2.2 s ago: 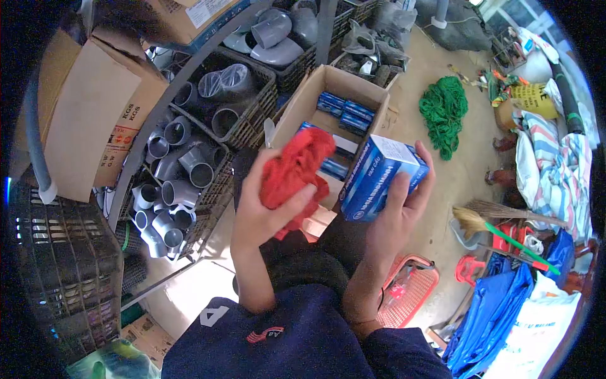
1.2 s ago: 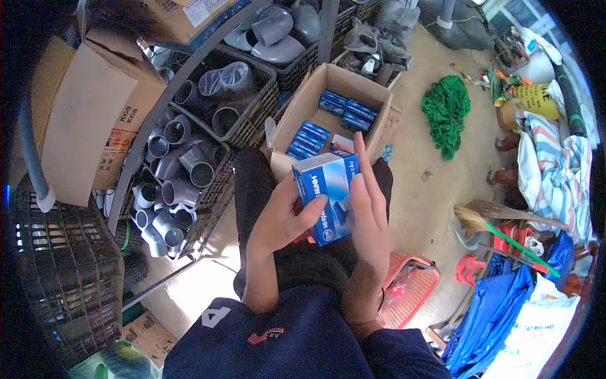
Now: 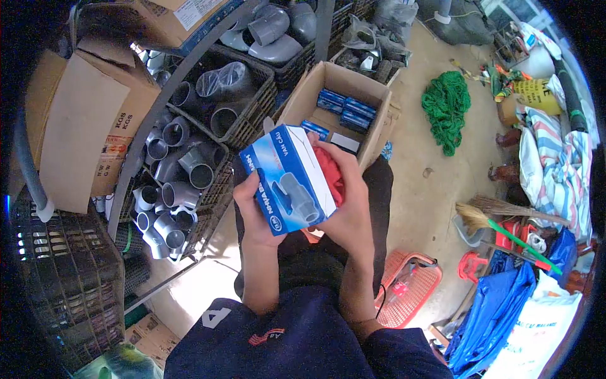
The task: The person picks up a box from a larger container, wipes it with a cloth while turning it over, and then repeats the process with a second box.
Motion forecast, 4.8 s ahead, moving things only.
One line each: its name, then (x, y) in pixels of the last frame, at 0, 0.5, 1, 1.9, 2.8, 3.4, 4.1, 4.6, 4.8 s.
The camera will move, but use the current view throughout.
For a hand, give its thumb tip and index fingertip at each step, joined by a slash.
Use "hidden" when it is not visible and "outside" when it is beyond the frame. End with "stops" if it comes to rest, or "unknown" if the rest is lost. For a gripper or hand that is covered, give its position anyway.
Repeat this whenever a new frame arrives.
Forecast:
red cloth: (329, 175) (340, 178) (349, 175) (356, 185) (346, 188) (352, 184) (342, 196) (357, 201) (359, 209)
blue ball valve box: (288, 180) (270, 159) (276, 157) (280, 170) (274, 167) (278, 161) (294, 164) (304, 181) (307, 185)
left hand: (245, 170)/(283, 142) (232, 152)/(274, 124) (245, 185)/(273, 130) (284, 212)/(257, 132) (284, 200)/(257, 140) (280, 189)/(273, 145) (316, 204)/(296, 153) (323, 222)/(304, 165) (326, 226)/(308, 169)
right hand: (300, 206)/(325, 143) (330, 188)/(359, 142) (337, 187)/(364, 139) (343, 195)/(372, 145) (338, 201)/(357, 147) (344, 193)/(366, 142) (336, 212)/(351, 151) (337, 220)/(364, 156) (345, 223)/(371, 160)

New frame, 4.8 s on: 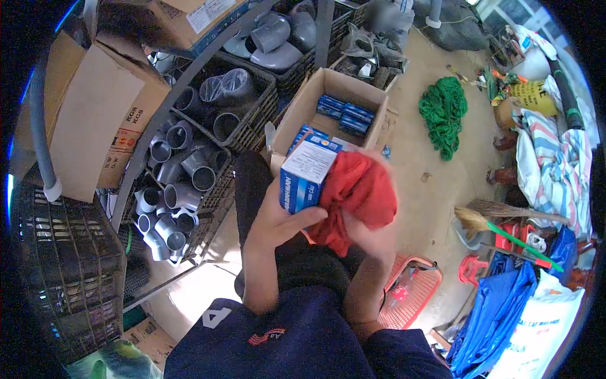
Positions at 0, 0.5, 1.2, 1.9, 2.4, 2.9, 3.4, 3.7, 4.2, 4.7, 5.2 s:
red cloth: (357, 194) (356, 196) (346, 155) (343, 200) (308, 232) (313, 173) (312, 178) (284, 175) (282, 176) (272, 179) (276, 180)
blue ball valve box: (308, 175) (295, 170) (309, 202) (316, 241) (358, 221) (360, 183) (360, 179) (388, 178) (387, 180) (378, 154) (336, 99)
left hand: (326, 213)/(309, 161) (309, 193)/(300, 142) (279, 193)/(314, 163) (285, 239)/(321, 225) (283, 189)/(322, 206) (309, 180)/(312, 192) (304, 186)/(306, 193) (256, 166)/(263, 163) (257, 166)/(262, 175) (247, 164)/(259, 154) (260, 170)/(270, 164)
right hand: (343, 208)/(366, 150) (347, 207)/(363, 157) (397, 179)/(363, 130) (344, 276)/(316, 183) (389, 255)/(375, 165) (346, 205)/(373, 150) (346, 186)/(368, 150) (423, 170)/(386, 147) (418, 165)/(389, 149) (402, 154)/(390, 142) (346, 108)/(343, 105)

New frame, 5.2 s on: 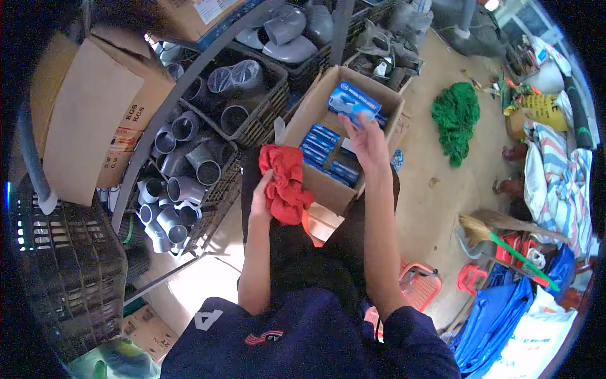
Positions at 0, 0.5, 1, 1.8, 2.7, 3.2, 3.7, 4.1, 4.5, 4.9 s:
red cloth: (285, 183) (284, 179) (284, 178) (285, 180) (286, 179) (287, 179) (281, 178) (294, 156) (288, 176) (292, 181)
blue ball valve box: (354, 103) (337, 103) (342, 104) stops
blue ball valve box: (324, 135) (324, 135) (324, 135) (324, 135) (324, 135) (328, 122) (372, 146) (370, 170) (357, 190) (359, 192)
left hand: (268, 172)/(279, 165) (267, 168)/(278, 161) (267, 168)/(278, 162) (270, 169)/(278, 164) (271, 169)/(280, 164) (272, 169)/(280, 164) (248, 175)/(271, 156) (308, 177)/(306, 163) (306, 196)/(303, 183) (319, 203)/(310, 186)
right hand: (364, 114)/(360, 110) (335, 111)/(338, 108) (342, 117)/(341, 115) (341, 113)/(349, 110) (315, 131)/(326, 118) (327, 129)/(336, 116) (388, 138)/(378, 128) (388, 166)/(395, 138) (374, 185)/(386, 148) (374, 192)/(391, 148)

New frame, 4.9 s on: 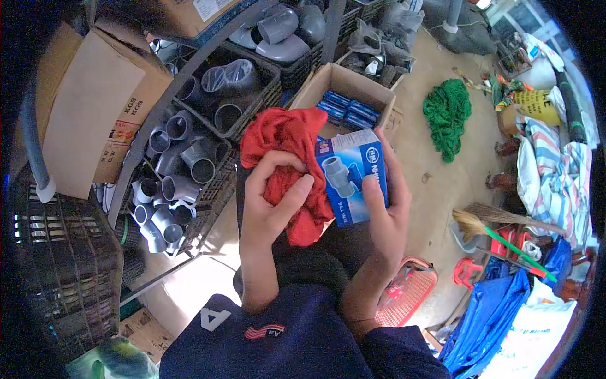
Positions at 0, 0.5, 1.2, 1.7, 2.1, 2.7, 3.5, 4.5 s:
red cloth: (288, 166) (296, 169) (302, 172) (289, 168) (289, 171) (308, 187) (295, 183) (305, 188)
blue ball valve box: (352, 177) (359, 174) (368, 168) (352, 181) (351, 183) (371, 177) (360, 210) (352, 233)
left hand: (314, 187)/(305, 171) (332, 208)/(314, 175) (335, 219)/(322, 183) (318, 201)/(301, 169) (318, 208)/(303, 177) (331, 231)/(326, 202) (310, 212)/(302, 192) (320, 233)/(315, 207)
right hand: (367, 175)/(382, 134) (379, 168)/(392, 136) (384, 163)/(393, 140) (367, 168)/(374, 141) (367, 171)/(377, 141) (390, 169)/(394, 150) (367, 197)/(365, 167) (349, 225)/(345, 195)

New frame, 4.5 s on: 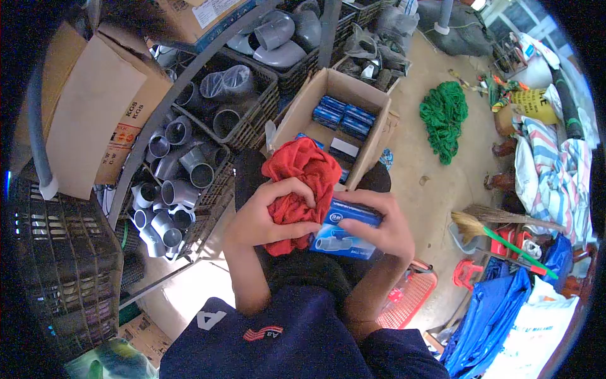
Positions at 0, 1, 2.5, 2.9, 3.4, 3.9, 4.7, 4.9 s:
red cloth: (300, 188) (303, 189) (298, 174) (291, 169) (283, 165) (288, 170) (286, 166) (284, 165)
blue ball valve box: (347, 230) (348, 238) (358, 175) (343, 172) (319, 174) (336, 169) stops
left hand: (315, 231)/(310, 207) (311, 245)/(308, 211) (315, 201)/(305, 177) (314, 195)/(301, 172) (294, 185)/(277, 162) (306, 179)/(295, 160) stops
right hand: (344, 224)/(340, 195) (347, 237)/(340, 206) (378, 164)/(379, 144) (366, 172)/(365, 142) (325, 218)/(337, 148) (319, 205)/(346, 140) (312, 193)/(341, 133) (316, 190)/(343, 133)

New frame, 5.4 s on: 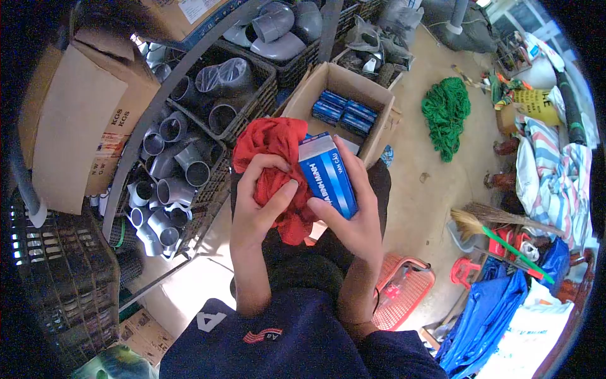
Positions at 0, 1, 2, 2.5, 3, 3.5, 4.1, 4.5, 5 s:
red cloth: (276, 171) (270, 168) (276, 182) (301, 179) (298, 175) (300, 178) (294, 197) (295, 188) (269, 172)
blue ball valve box: (328, 177) (329, 184) (333, 189) (355, 183) (348, 183) (347, 181) (358, 195) (347, 195) (311, 198)
left hand: (293, 185)/(284, 167) (285, 210)/(277, 190) (281, 234)/(276, 208) (306, 244)/(306, 223) (298, 225)/(297, 207) (301, 209)/(300, 198) (290, 185)/(304, 189) (309, 212)/(318, 191) (320, 225)/(310, 176)
right hand: (310, 206)/(336, 143) (315, 208)/(337, 144) (326, 196)/(338, 148) (345, 182)/(359, 141) (340, 179)/(353, 139) (342, 186)/(356, 140) (373, 208)/(378, 152) (345, 214)/(365, 153) (327, 221)/(331, 158)

